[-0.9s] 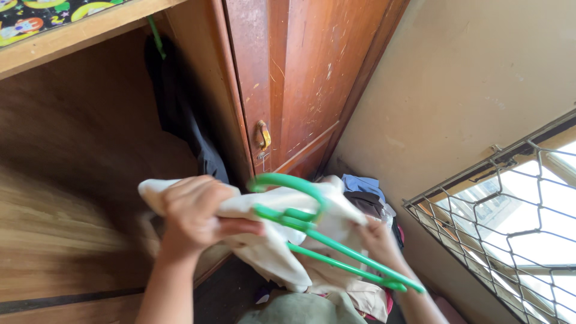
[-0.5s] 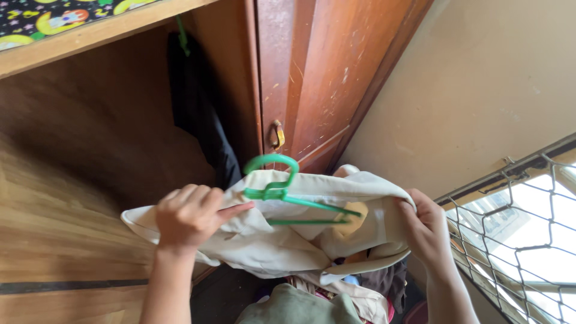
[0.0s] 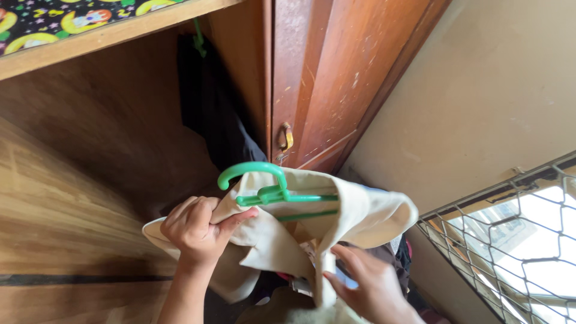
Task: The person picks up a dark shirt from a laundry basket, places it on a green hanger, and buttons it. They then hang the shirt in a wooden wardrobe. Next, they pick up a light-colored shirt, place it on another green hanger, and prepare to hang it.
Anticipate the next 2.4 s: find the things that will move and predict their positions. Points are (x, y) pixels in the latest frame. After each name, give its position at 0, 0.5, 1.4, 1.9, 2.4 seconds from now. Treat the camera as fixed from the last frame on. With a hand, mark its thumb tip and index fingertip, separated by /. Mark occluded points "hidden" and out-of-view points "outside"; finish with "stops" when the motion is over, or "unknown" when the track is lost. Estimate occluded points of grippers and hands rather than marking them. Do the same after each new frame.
cream collared shirt: (288, 236) (282, 234) (281, 233) (269, 230) (246, 225)
green plastic hanger: (275, 193) (289, 203) (321, 176) (291, 183) (254, 157)
left hand: (257, 209)/(215, 213) (270, 219)/(232, 217) (204, 211)/(178, 199) (227, 210)/(193, 205) (204, 164)/(183, 152)
right hand: (330, 275)/(338, 249) (349, 216)/(366, 212) (358, 194)/(369, 184) (358, 195)/(364, 189) (327, 214)/(325, 220)

